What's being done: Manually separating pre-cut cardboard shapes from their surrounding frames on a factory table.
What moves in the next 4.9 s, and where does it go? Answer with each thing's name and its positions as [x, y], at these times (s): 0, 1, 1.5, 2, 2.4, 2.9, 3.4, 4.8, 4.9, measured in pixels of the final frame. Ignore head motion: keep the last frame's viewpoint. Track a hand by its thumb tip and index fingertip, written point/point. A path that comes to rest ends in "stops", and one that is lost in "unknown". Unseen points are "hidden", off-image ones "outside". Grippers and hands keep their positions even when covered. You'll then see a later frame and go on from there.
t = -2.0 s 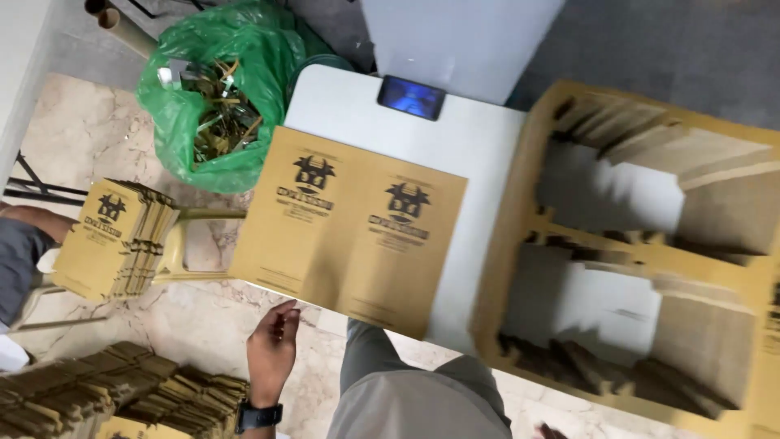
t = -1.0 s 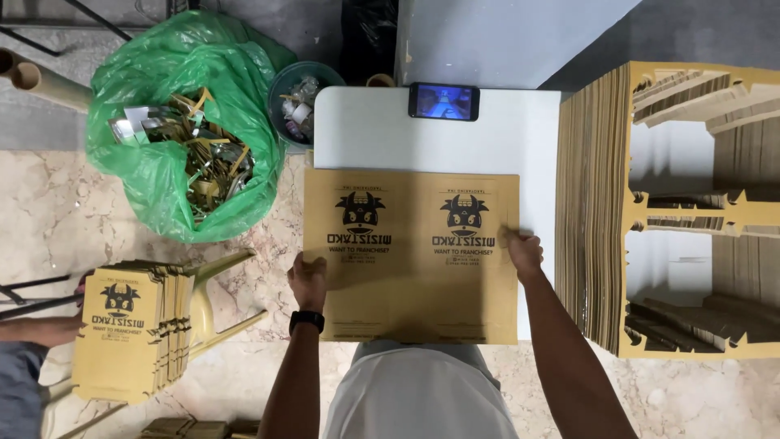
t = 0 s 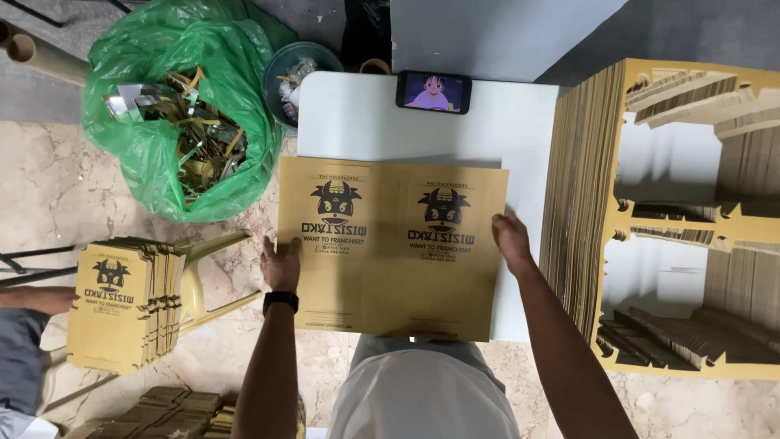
printed die-cut cardboard sheet: [390, 249] [384, 237] [387, 233] [385, 234] [380, 234] [380, 237] [377, 233] [374, 241] [373, 243]
left hand: [296, 238]/[267, 239] [468, 220]/[431, 178] [471, 218]/[430, 177] [472, 218]/[432, 178] [463, 232]/[432, 181] [469, 264]/[454, 203] [466, 261]/[450, 205] [405, 194]/[401, 178] [403, 194]/[400, 179]
right hand: [494, 219]/[490, 219] [493, 219]/[490, 217] [481, 220]/[490, 225] [485, 193]/[499, 193] [462, 222]/[479, 211] [480, 215]/[474, 232] [486, 219]/[481, 247] [430, 232]/[424, 258] [420, 230]/[410, 251]

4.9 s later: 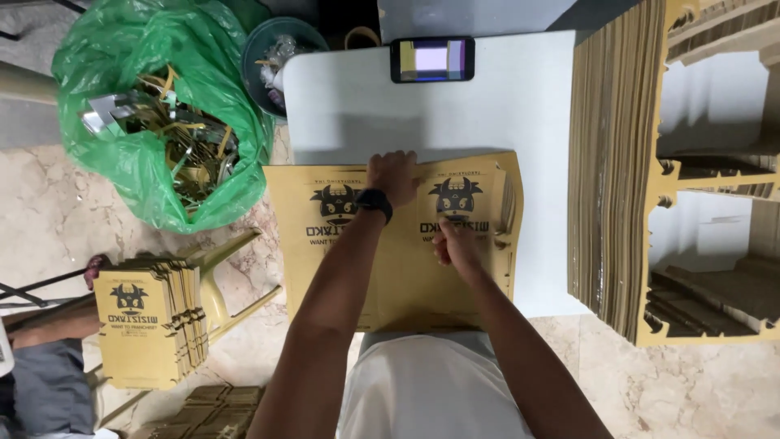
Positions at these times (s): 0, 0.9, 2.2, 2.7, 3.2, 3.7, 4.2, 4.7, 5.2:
printed die-cut cardboard sheet: [395, 244] [383, 241] [351, 278] [368, 270] [365, 296] [392, 237] [390, 233] [397, 244] [399, 237]
left hand: [418, 182]/[412, 166] [415, 184]/[406, 170] [411, 264]/[408, 281] [393, 262]/[399, 247] [412, 297]/[409, 299] [400, 282]/[396, 285] [421, 317]/[419, 327] [436, 318]/[430, 324] [435, 311]/[436, 316]
right hand: [441, 218]/[433, 241] [433, 184]/[424, 213] [411, 228]/[422, 253] [414, 267]/[433, 288] [409, 274]/[421, 285] [403, 283]/[427, 297] [411, 287]/[429, 304] [430, 310]/[449, 315] [450, 325]/[459, 327]

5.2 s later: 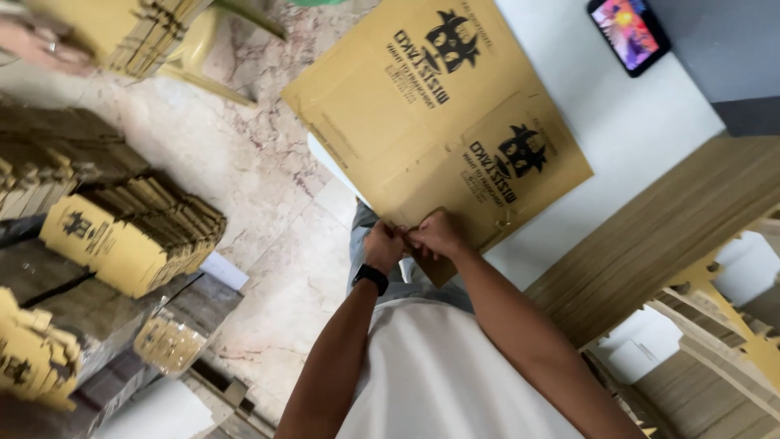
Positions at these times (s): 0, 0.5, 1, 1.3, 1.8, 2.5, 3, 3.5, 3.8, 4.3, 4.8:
printed die-cut cardboard sheet: [439, 137] [450, 136] [447, 125] [450, 130] [466, 145] [457, 126] [452, 123] [455, 123] [455, 122] [451, 122] [443, 120]
left hand: [401, 223]/[394, 229] [405, 245]/[402, 249] [430, 242]/[426, 237] [431, 270]/[490, 245] [437, 261]/[495, 233] [434, 240]/[490, 228] [429, 260]/[487, 227] [461, 255]/[494, 229] [466, 259]/[494, 230] [456, 261]/[490, 230] [431, 243]/[488, 233]
right hand: [410, 240]/[415, 247] [412, 224]/[421, 235] [446, 278]/[428, 293] [441, 277]/[415, 274] [444, 272]/[424, 270] [424, 262]/[416, 273] [440, 269]/[424, 269] [442, 256]/[422, 274] [429, 264]/[422, 277] [439, 263]/[423, 277] [428, 269]/[413, 275]

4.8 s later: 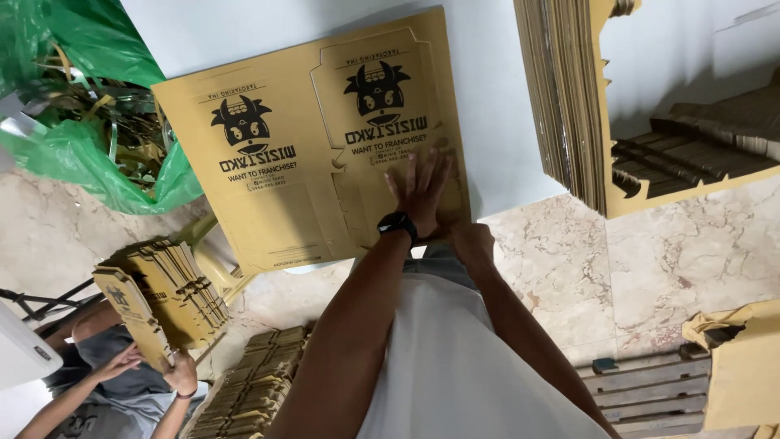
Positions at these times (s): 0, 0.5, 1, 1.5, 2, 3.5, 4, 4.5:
printed die-cut cardboard sheet: [319, 149] [322, 148] [333, 146] [316, 164] [315, 168] [316, 161] [328, 151] [325, 154]
printed cardboard box blank: [388, 149] [392, 146] [396, 140] [376, 160] [389, 154] [396, 142] [394, 138] [385, 155]
left hand: [426, 220]/[449, 160] [446, 225]/[452, 158] [356, 248]/[348, 259] [337, 237]/[340, 232] [329, 246]/[336, 238] [332, 244]/[354, 253] [387, 252]/[383, 254] [417, 243]/[393, 250]
right hand: [456, 229]/[456, 241] [458, 254]/[453, 244] [448, 214]/[463, 211] [347, 225]/[367, 230] [361, 223]/[374, 227] [385, 216]/[389, 220] [474, 220]/[495, 211] [461, 224]/[458, 221]

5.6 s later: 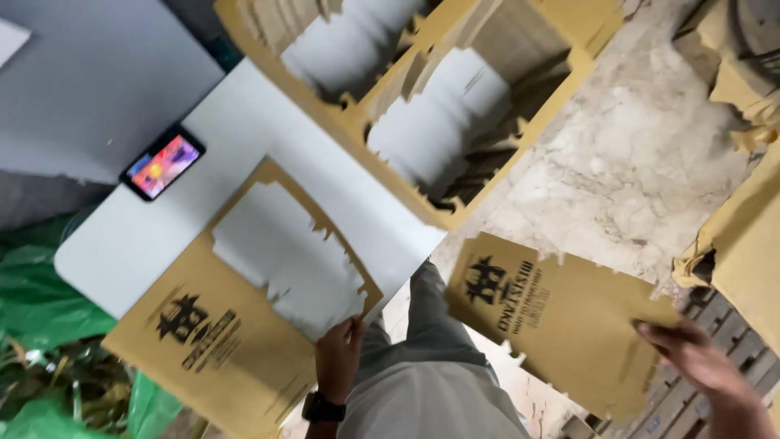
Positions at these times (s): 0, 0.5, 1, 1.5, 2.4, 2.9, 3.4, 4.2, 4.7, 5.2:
printed die-cut cardboard sheet: [238, 305] [247, 298] [255, 293] [285, 298] [262, 305] [265, 308] [249, 311] [269, 304] [258, 301] [250, 311]
printed cardboard box blank: [561, 320] [717, 0] [539, 1] hidden hidden hidden hidden hidden hidden hidden
right hand: [644, 328]/[632, 314] outside [599, 30]/[611, 30] [529, 218]/[519, 223] [209, 282]/[225, 275] [244, 267]/[261, 262] [229, 310]/[255, 296] [239, 276]/[259, 292] [229, 279]/[250, 298] [224, 307]/[243, 338]

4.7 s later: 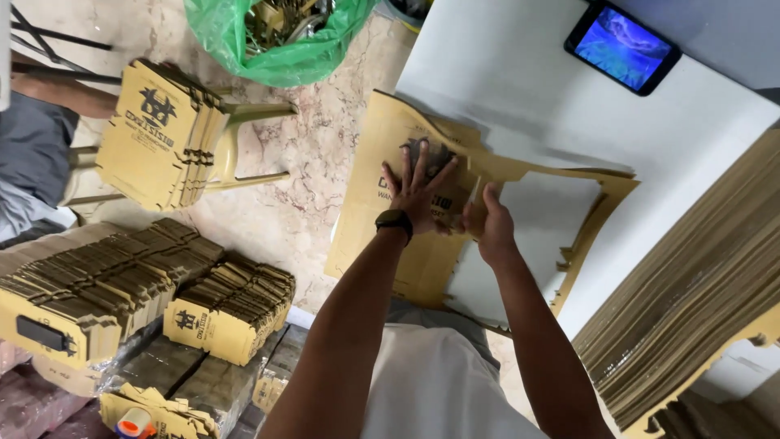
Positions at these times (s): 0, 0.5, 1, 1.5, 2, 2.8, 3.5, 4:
printed die-cut cardboard sheet: [469, 219] [457, 215] [464, 223] [463, 220] [453, 232] [440, 222] [449, 220] [453, 221]
left hand: [446, 238]/[454, 159] [440, 218]/[448, 171] [437, 240]/[448, 176] [377, 140]/[377, 129] [384, 142]/[376, 141] [393, 109]/[401, 106] [394, 129]/[385, 105] [389, 139]/[387, 111]
right hand: [488, 182]/[471, 210] [466, 199]/[429, 219] [496, 209]/[472, 213] [489, 177]/[512, 179] [372, 156]/[384, 170] [403, 113]/[390, 156] [391, 115]/[387, 150] [390, 125]/[388, 147]

